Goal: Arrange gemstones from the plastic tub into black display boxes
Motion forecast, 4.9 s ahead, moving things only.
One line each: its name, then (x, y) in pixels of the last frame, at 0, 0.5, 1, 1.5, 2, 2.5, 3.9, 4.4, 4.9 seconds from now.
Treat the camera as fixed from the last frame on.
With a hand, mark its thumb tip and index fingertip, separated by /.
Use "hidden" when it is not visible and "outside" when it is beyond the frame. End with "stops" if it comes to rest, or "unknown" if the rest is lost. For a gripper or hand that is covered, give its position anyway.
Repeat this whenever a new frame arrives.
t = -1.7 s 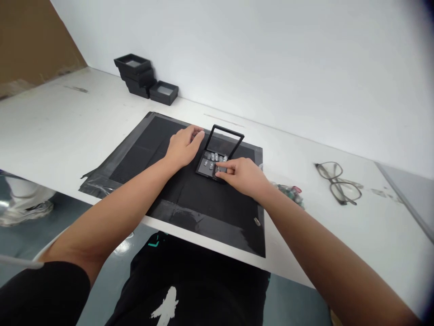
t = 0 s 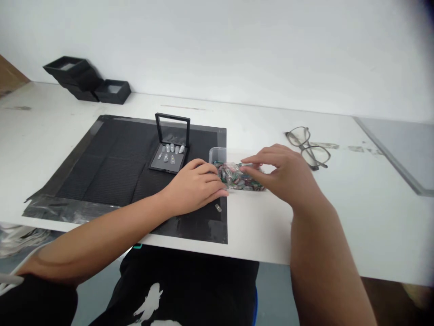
gray glitter nail tip: hidden hidden hidden (235, 169) (243, 164) (253, 174) (225, 179) (225, 179) (224, 190)
small blue-gray nail tip: hidden hidden hidden hidden (251, 161) (271, 168) (235, 174) (198, 249) (198, 249)
left hand: (228, 194)/(224, 188) (227, 197)/(220, 191) (228, 198)/(223, 190) (227, 202)/(224, 189) (227, 203)/(224, 190) (226, 188)/(237, 174) (229, 193)/(226, 171) (226, 191)/(229, 171) (228, 206)/(229, 179)
right hand: (244, 166)/(242, 166) (226, 181)/(220, 175) (230, 178)/(227, 180) (236, 170)/(236, 168) (243, 164)/(240, 163) (251, 174)/(250, 174) (228, 176)/(218, 182) (227, 179)/(220, 183) (224, 189)/(219, 195)

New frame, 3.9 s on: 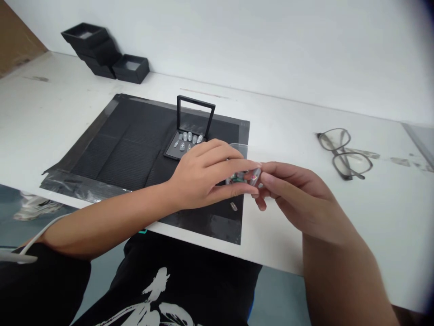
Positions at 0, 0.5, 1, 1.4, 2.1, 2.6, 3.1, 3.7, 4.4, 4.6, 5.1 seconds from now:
gray glitter nail tip: (256, 177) (256, 178) (256, 190) (256, 193) (266, 201) (256, 202) (258, 181) (195, 153) stops
small blue-gray nail tip: (258, 172) (208, 244) stops
left hand: (260, 194)/(258, 168) (255, 191)/(262, 168) (257, 208)/(263, 178) (258, 211)/(262, 180) (259, 207)/(258, 201) (262, 196)/(252, 204) (250, 157)/(247, 178) (63, 50)/(153, 80) (114, 72)/(175, 105) (111, 71)/(173, 104) (113, 72)/(177, 108)
right hand: (260, 175)/(246, 179) (258, 177)/(249, 181) (255, 189)/(249, 195) (261, 185)/(252, 194) (262, 217)/(272, 211) (246, 215)/(257, 193) (250, 189)/(256, 168) (193, 157)/(198, 154) (196, 159)/(198, 155) (195, 158)/(197, 153) (195, 155)/(201, 150)

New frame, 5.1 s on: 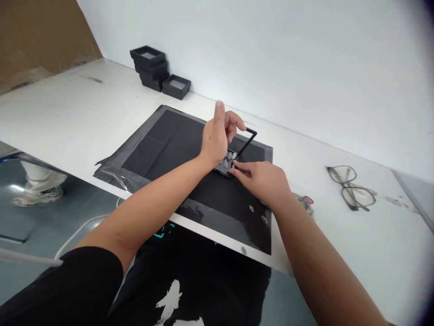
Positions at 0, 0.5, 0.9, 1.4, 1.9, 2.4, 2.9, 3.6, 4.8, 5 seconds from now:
clear plastic tub of colorful nail gems: (302, 204) (302, 204) (302, 204) (302, 204) (302, 204) (321, 187) (324, 188) (333, 192) (375, 189) (359, 203)
left hand: (215, 100)/(244, 131) (213, 106)/(245, 135) (220, 107)/(247, 137) (289, 187)/(270, 185) (276, 209)/(269, 203) (265, 207)/(276, 207) (267, 207)/(278, 207) (279, 218)/(283, 206) (314, 213)/(325, 216) (288, 207)/(294, 201)
right hand: (233, 168)/(234, 165) (234, 165)/(232, 162) (236, 161)/(233, 158) (323, 178)/(323, 179) (318, 187)/(316, 185) (293, 201)/(287, 185) (294, 195)/(279, 189) (288, 196)/(285, 198) (288, 194)/(283, 197) (295, 197)/(281, 197)

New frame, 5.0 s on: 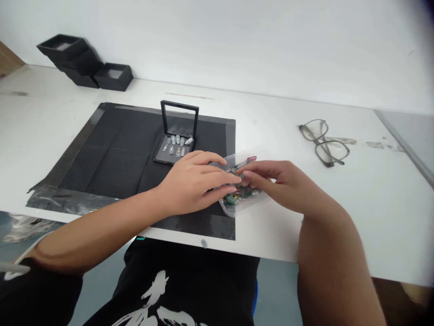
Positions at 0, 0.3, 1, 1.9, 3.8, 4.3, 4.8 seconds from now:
left hand: (232, 189)/(238, 181) (234, 211)/(223, 199) (227, 214)/(221, 194) (233, 210)/(221, 198) unknown
right hand: (243, 175)/(235, 177) (250, 173)/(243, 172) (250, 175)/(241, 172) (247, 177)/(240, 171) (248, 176)/(245, 170) (250, 176)/(245, 170) (250, 174)/(248, 169)

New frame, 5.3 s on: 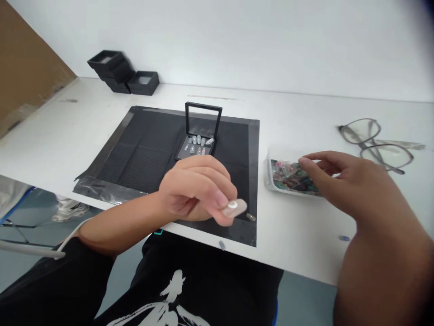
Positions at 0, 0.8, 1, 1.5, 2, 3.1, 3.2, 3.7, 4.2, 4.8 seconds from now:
beige nail tip with white gem: (235, 207) (255, 214) (263, 216) (263, 212) (270, 218) (275, 211) (275, 210) (275, 207) (274, 204) (275, 196)
left hand: (247, 202)/(216, 212) (261, 226)/(247, 222) (266, 231)/(256, 222) (270, 227)/(261, 217) (272, 236)/(263, 221) (274, 216)/(268, 207) (274, 217)/(271, 207) (280, 226)/(273, 207) (279, 222)/(277, 206) (275, 226)/(268, 204)
right hand: (299, 163)/(303, 164) (247, 211)/(243, 196) (264, 217)/(264, 210) (257, 213)/(262, 204) (270, 213)/(270, 208) (264, 206)/(263, 206) (267, 206)/(265, 204) (263, 204)/(271, 213) unknown

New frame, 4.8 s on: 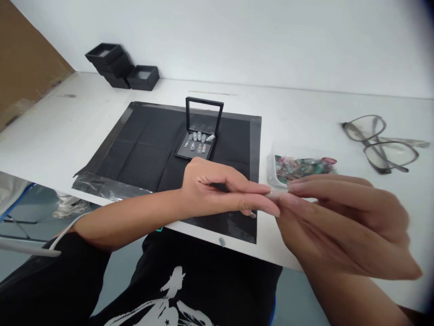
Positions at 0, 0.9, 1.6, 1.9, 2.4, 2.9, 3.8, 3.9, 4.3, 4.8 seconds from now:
beige nail tip with white gem: (278, 192) (263, 191) (273, 192) (273, 198) (273, 207) (272, 217) (253, 161) (245, 146) (208, 149) (209, 149)
left hand: (278, 222)/(271, 200) (273, 222)/(259, 191) (280, 207)/(271, 190) (278, 212)/(265, 195) (273, 236)/(252, 228) (262, 220)/(255, 219) (239, 178)/(243, 160) (226, 167)/(229, 138) (169, 110)/(170, 90) (182, 116)/(189, 105)
right hand: (263, 193)/(278, 191) (262, 192)/(269, 184) (262, 192)/(267, 190) (292, 184)/(299, 183) (318, 154)/(330, 150) (261, 221)/(262, 196) (247, 167)/(243, 141) (238, 156)/(232, 133) (206, 153)/(210, 149) (206, 152)/(211, 147)

